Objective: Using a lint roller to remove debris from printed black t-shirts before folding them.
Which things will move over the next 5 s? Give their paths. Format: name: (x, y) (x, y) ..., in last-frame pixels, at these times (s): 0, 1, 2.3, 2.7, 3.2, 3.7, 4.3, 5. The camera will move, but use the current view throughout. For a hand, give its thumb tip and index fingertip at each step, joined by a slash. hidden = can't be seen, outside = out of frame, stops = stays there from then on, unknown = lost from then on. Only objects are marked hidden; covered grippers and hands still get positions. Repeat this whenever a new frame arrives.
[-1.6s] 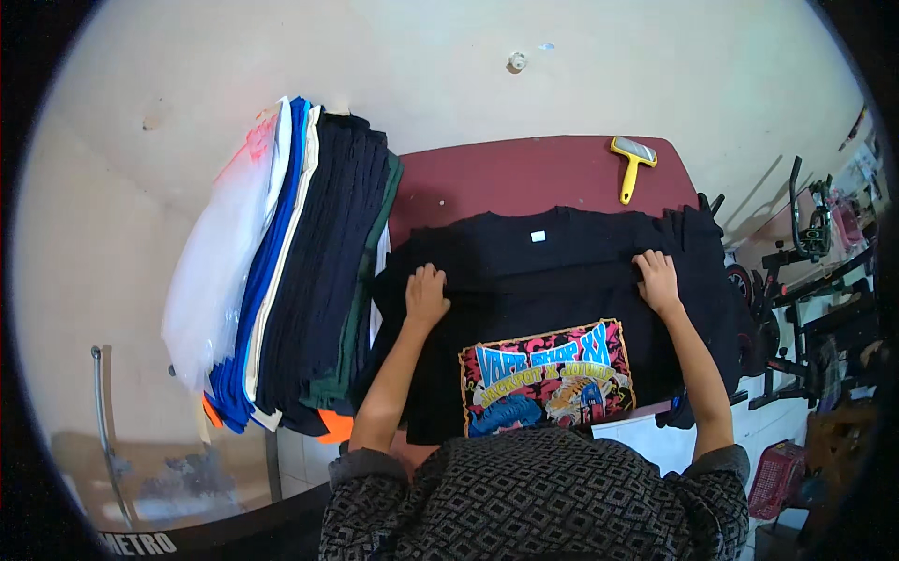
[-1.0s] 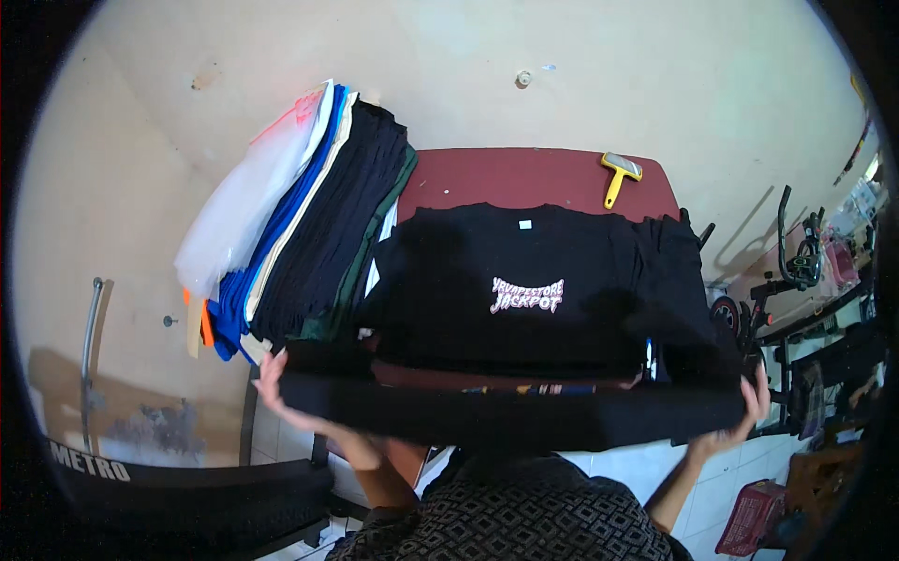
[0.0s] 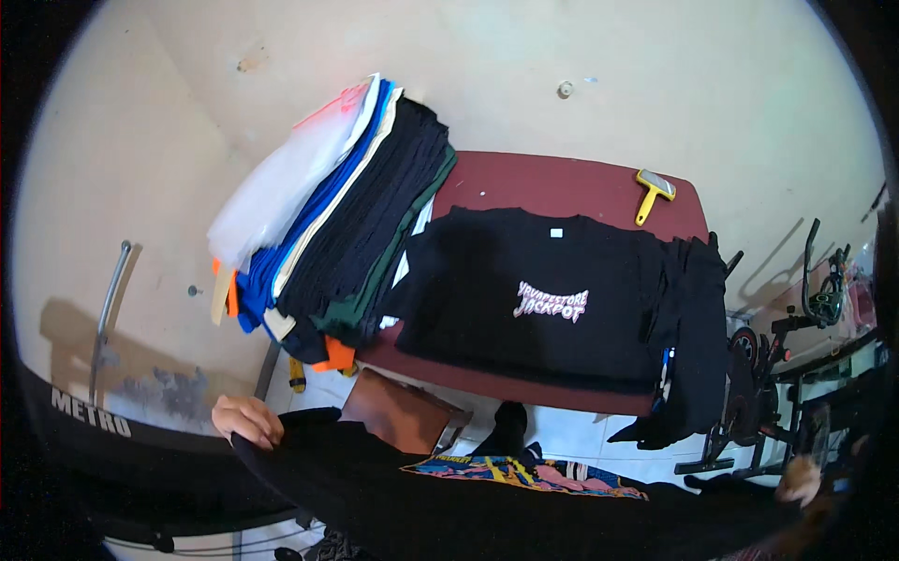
black t-shirt with large colorful Vape Shop print: (513, 502) (546, 287) (551, 295) stops
left hand: (255, 451)/(264, 440) (448, 217)/(441, 215) (637, 385)/(636, 378) (636, 393)/(636, 376) (497, 301)/(493, 300) (408, 285)/(416, 272) (485, 317)/(480, 291) (527, 275)/(522, 249)
right hand: (503, 469)/(489, 396) (669, 248)/(673, 256) (689, 259)/(698, 256) (714, 279)/(719, 265) (673, 280)/(679, 268) (517, 321)/(525, 303) (506, 320)/(515, 305) (544, 283)/(560, 257)

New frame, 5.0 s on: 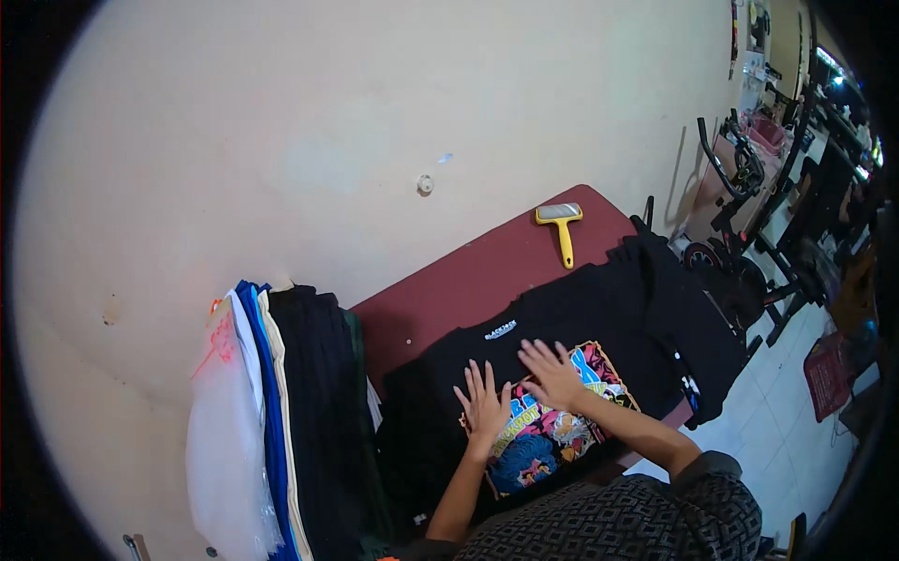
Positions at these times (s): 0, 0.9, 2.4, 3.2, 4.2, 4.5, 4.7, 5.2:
yellow lint roller: (562, 224) (573, 222) (558, 311) (680, 440) (600, 303) (638, 377) (660, 406) (608, 414)
left hand: (506, 387)/(484, 365) (508, 378)/(485, 359) (577, 461)/(568, 445) (576, 460)/(563, 443) (622, 451)/(628, 417) (622, 449)/(620, 421) (604, 458)/(598, 441) (462, 487)/(455, 484)
right hand: (527, 385)/(525, 353) (569, 229)/(571, 233) (566, 320)/(566, 338) (693, 454)/(692, 466) (613, 327)/(615, 340) (649, 404)/(649, 417) (669, 427)/(666, 440) (624, 427)/(619, 440)

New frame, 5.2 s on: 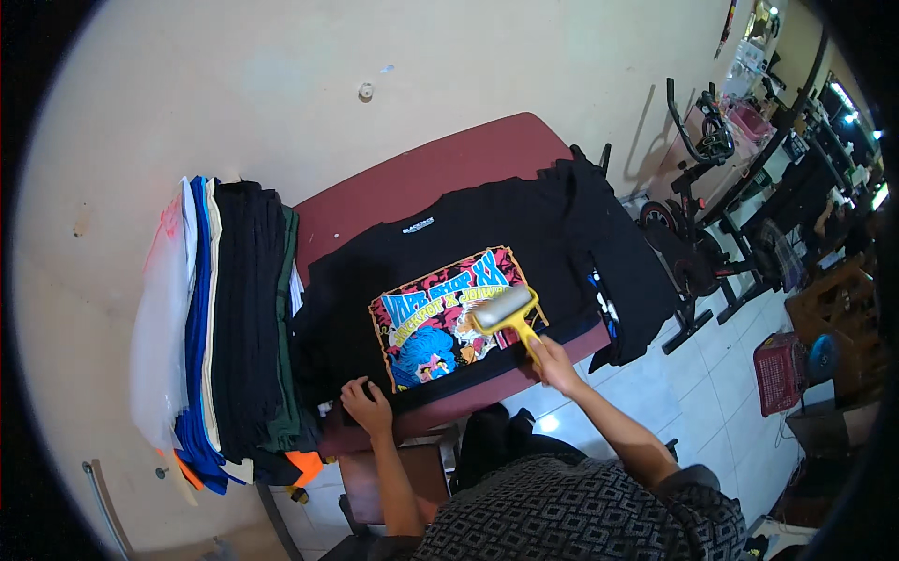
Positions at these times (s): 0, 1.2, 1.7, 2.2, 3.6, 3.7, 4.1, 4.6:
yellow lint roller: (511, 317) (417, 263) (442, 273) (465, 284) (422, 335) (487, 317) (545, 303) (442, 241)
left hand: (370, 384)/(364, 380) (369, 400)/(355, 401) (367, 402)/(354, 405) (364, 404)/(358, 405) (353, 401)/(357, 407) (349, 408)/(353, 413) (345, 405)/(350, 413) (350, 388)/(352, 396)
right hand: (532, 338)/(528, 354) (442, 250)/(444, 267) (472, 264)/(472, 275) (490, 264)/(492, 275) (441, 319)/(444, 325) (517, 306)/(518, 314) (580, 308)/(578, 324) (465, 251)/(465, 274)

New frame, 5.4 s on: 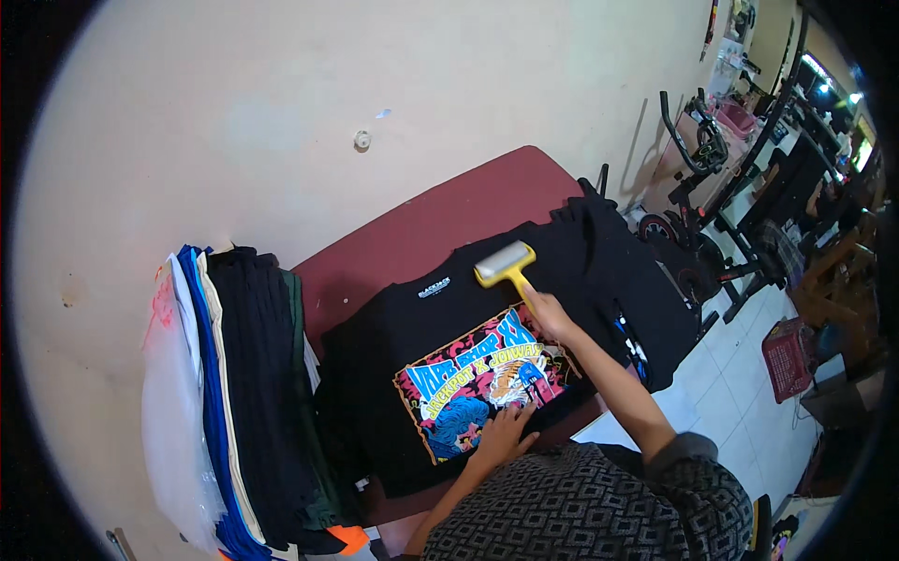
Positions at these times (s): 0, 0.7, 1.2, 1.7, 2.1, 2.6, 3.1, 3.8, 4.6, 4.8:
yellow lint roller: (511, 271) (602, 348) (453, 268) (619, 350) (402, 346) (571, 354) (460, 426) (517, 248) (353, 267) (353, 267)
left hand: (535, 435)/(534, 402) (540, 432)/(539, 402) (541, 430)/(539, 400) (544, 429)/(540, 396) (537, 429)/(530, 392) (466, 414)/(460, 402) (415, 327)/(403, 311) (446, 330)/(422, 310) (447, 332)/(423, 311) (439, 330)/(415, 310)
right hand: (526, 286)/(526, 315) (636, 361)/(635, 384) (476, 282)/(477, 305) (652, 353)/(649, 362) (431, 339)/(441, 356) (611, 345)/(603, 346) (483, 407)/(483, 405) (564, 247)/(555, 262) (452, 310)/(443, 281) (512, 411)/(500, 382)

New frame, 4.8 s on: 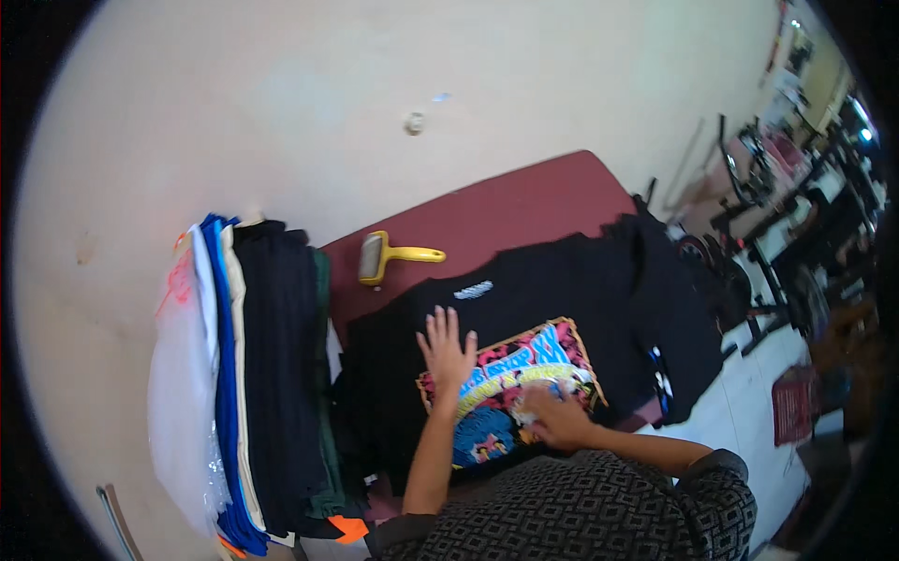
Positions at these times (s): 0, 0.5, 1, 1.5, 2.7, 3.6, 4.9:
black shirt with small red logo: (678, 321) (678, 321) (678, 321) (675, 316) (674, 302) (799, 176) (717, 446)
left hand: (472, 334)/(449, 310) (465, 332)/(446, 307) (655, 307)/(656, 279) (565, 301)/(557, 283) (645, 248)/(624, 259) outside outside
right hand: (532, 427)/(525, 396) (610, 400)/(618, 376) (651, 382)/(665, 367) (667, 373)/(669, 375) (690, 369)/(701, 364) (872, 231)/(870, 219) (841, 253)/(837, 247)

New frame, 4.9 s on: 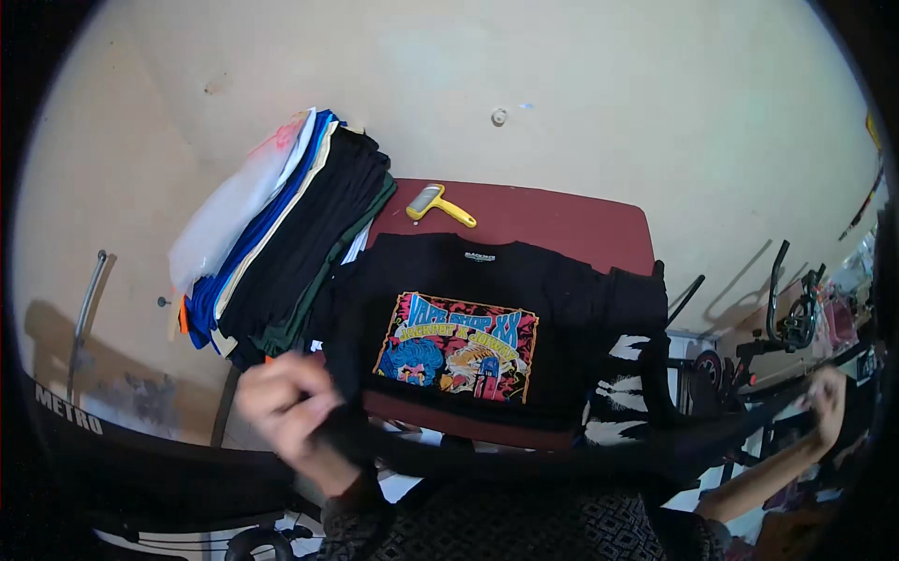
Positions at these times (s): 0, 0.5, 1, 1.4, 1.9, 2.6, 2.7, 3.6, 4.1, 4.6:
black shirt with small red logo: (562, 466) (645, 185) (440, 319) (441, 323) (436, 324) (408, 337) (404, 342) (399, 131) (456, 267) (456, 318)
left hand: (320, 414)/(311, 408) (635, 394)/(627, 411) (436, 430)/(453, 431) (333, 361)/(336, 371) (309, 350)/(307, 355) (240, 344)/(246, 342) (234, 348)/(241, 344) (175, 104)/(191, 106) (287, 299)/(290, 302) (331, 348)/(330, 353)
right hand: (823, 385)/(822, 379) (666, 53)/(653, 52) (380, 426)/(373, 411) (494, 427)/(494, 436) (475, 407)/(484, 413) (475, 402)/(453, 395) (478, 400)/(458, 392) (751, 107)/(741, 123) (598, 346)/(595, 361) (578, 382)/(580, 383)

